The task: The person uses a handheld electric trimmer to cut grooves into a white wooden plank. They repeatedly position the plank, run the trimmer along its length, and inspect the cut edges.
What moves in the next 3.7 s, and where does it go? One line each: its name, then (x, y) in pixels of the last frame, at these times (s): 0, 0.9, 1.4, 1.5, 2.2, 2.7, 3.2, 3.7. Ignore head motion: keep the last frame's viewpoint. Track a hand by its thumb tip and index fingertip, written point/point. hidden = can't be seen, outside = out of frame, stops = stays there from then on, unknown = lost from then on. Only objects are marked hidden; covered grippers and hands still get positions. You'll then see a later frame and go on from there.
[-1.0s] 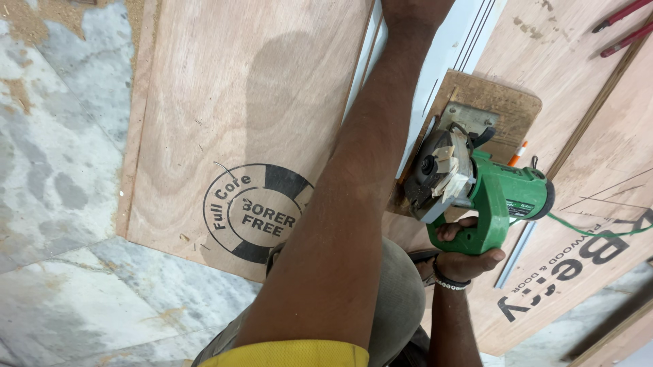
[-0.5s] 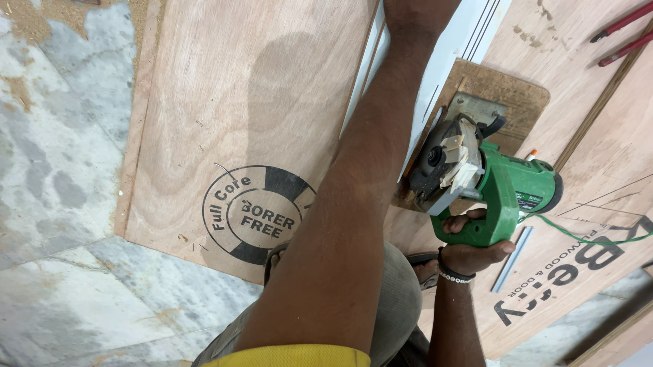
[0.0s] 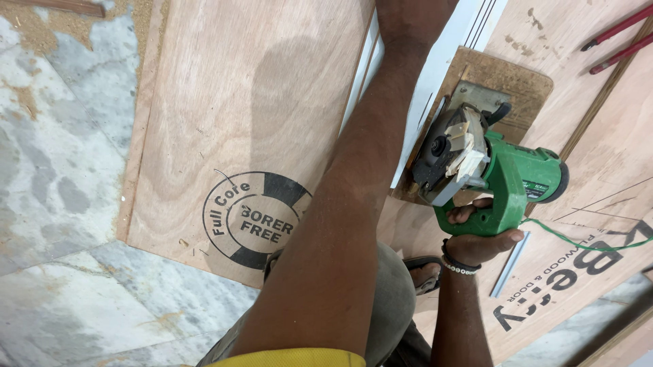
green electric trimmer with wooden base plate: (486, 159) (508, 116) (535, 68) (539, 59) outside outside (553, 57) (590, 4)
right hand: (525, 244)/(481, 205) (557, 202)/(501, 168) (596, 155)/(525, 126) (603, 147)/(530, 119) (650, 94)/(565, 69) outside/(606, 21) (611, 139)/(543, 116) outside/(571, 79)

